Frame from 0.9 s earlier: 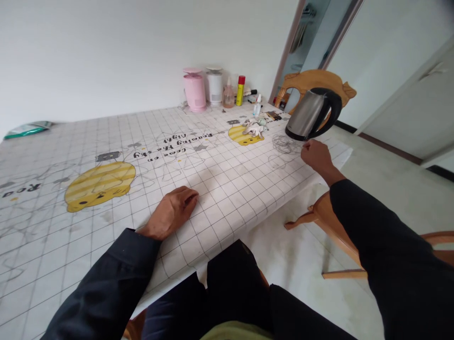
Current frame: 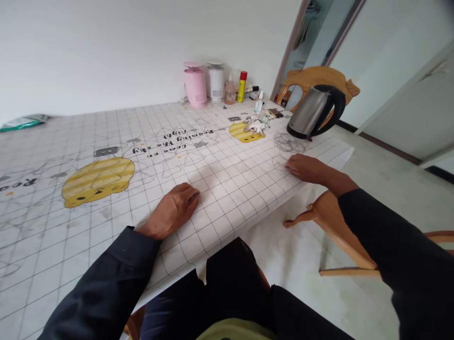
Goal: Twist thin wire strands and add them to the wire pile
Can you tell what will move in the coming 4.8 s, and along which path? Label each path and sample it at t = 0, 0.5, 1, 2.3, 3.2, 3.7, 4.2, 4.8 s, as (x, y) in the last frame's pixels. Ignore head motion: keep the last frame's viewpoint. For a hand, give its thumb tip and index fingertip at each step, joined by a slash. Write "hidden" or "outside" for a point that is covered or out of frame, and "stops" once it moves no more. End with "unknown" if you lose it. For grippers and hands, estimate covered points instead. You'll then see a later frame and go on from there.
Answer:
thin wire strand: (282, 163) (279, 160) (270, 153) (146, 167) (146, 174) (148, 173) (152, 175) (154, 173)
left hand: (198, 197)/(201, 199) (198, 198)/(201, 198) (199, 198)/(201, 200) (161, 171)/(165, 177) (165, 181)/(170, 188) (160, 180)/(165, 189) (162, 180)/(168, 184) (161, 179)/(167, 184)
right hand: (289, 168)/(289, 171) (282, 157)/(283, 160) (273, 141)/(279, 144) (173, 150)/(169, 154) (171, 158)/(168, 169) (174, 161)/(172, 170) (181, 175)/(178, 182) (178, 172)/(179, 176)

